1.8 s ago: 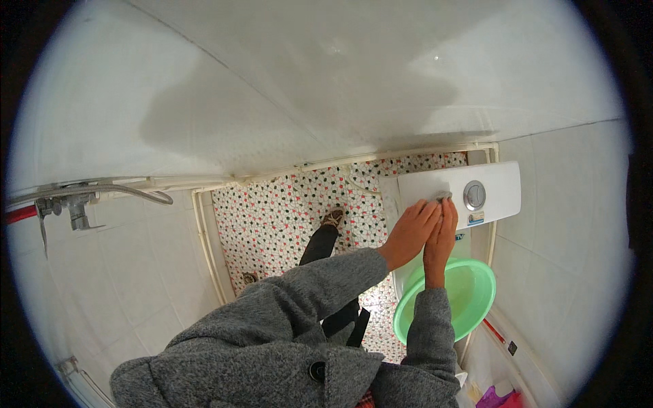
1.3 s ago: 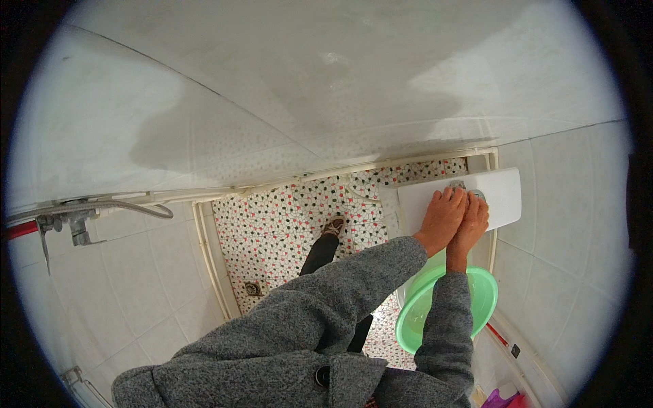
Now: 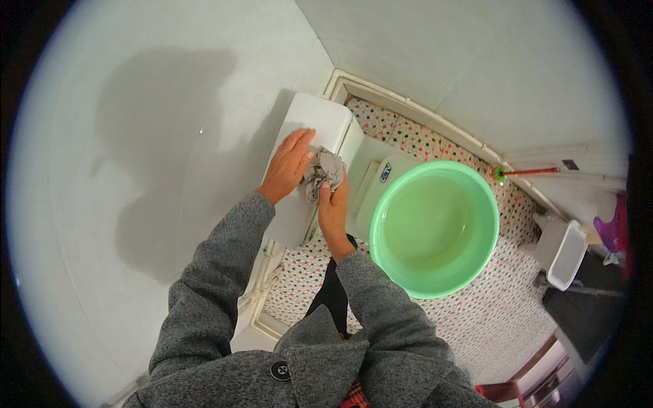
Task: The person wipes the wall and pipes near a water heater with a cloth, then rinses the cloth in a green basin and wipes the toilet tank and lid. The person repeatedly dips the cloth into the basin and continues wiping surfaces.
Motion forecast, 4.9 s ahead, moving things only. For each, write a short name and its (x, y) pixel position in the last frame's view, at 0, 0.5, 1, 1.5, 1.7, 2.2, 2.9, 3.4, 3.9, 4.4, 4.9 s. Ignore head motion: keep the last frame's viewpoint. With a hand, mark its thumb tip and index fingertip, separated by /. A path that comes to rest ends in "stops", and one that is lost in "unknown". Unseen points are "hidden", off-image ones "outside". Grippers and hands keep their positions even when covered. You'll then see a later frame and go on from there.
grey cleaning cloth: (323, 172) (355, 148) (360, 134) (357, 131) (351, 171) (356, 163) (354, 162) (373, 145) (357, 174) (364, 164) (370, 162)
left hand: (311, 157)/(314, 132) (314, 149)/(317, 122) (310, 145)/(316, 123) (320, 130)/(326, 107) (319, 129)/(326, 107) (319, 130)/(325, 108) (317, 131)/(320, 110) (318, 134)/(323, 111) (320, 134)/(327, 110) stops
right hand: (328, 181)/(343, 166) (354, 154)/(354, 149) (357, 146)/(361, 137) (358, 139)/(361, 133) (349, 172)/(352, 168) (358, 157)/(356, 160) (355, 160)/(356, 158) (368, 153)/(375, 152) (356, 179)/(356, 181) (367, 165)/(369, 165) (372, 164)/(376, 162)

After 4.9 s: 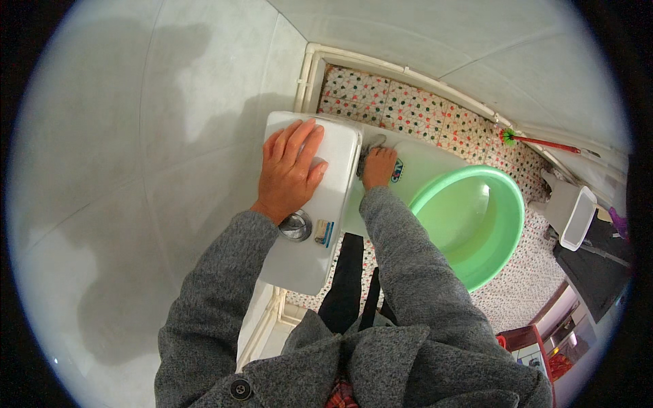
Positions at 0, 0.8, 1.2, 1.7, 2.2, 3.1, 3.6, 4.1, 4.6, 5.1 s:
grey cleaning cloth: (369, 152) (364, 155) (362, 167) (421, 122) (408, 129) (377, 128) (382, 137) (380, 133) (385, 136) (385, 129)
right hand: (373, 154)/(377, 151) (376, 145)/(378, 140) (363, 157)/(365, 158) (423, 130)/(419, 124) (418, 137)/(412, 128) (387, 149)/(381, 132) (385, 149)/(374, 130) (383, 142)/(371, 130) (389, 151)/(386, 128) (388, 130)/(389, 124)

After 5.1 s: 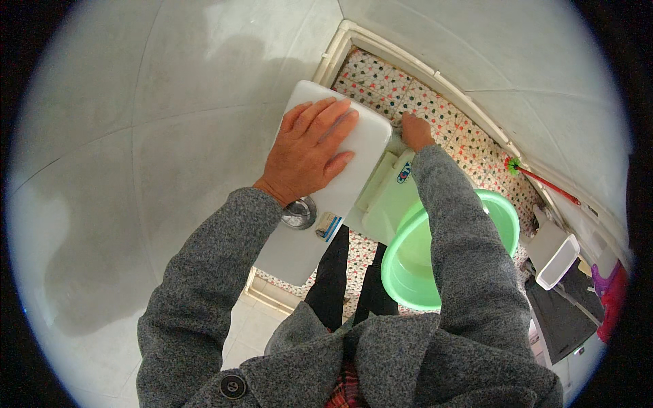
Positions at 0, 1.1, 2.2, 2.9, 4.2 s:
grey cleaning cloth: (401, 126) (517, 189) hidden (431, 238) (399, 221)
left hand: (343, 154)/(355, 116) (321, 135)/(331, 102) (432, 233)/(433, 229) (424, 227)/(425, 231) (400, 211)/(400, 201)
right hand: (404, 129)/(406, 122) (503, 242)/(529, 222) (431, 247)/(432, 244) (427, 251)/(425, 250) (426, 245)/(425, 243)

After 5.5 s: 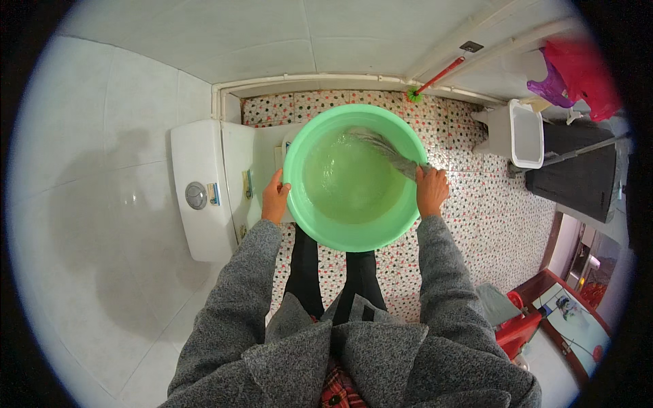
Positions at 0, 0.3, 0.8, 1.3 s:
grey cleaning cloth: (390, 153) (393, 185) (375, 212) (334, 215)
right hand: (418, 167)/(429, 171) (412, 210)/(421, 222) (380, 239)/(368, 255) (316, 219)/(301, 219)

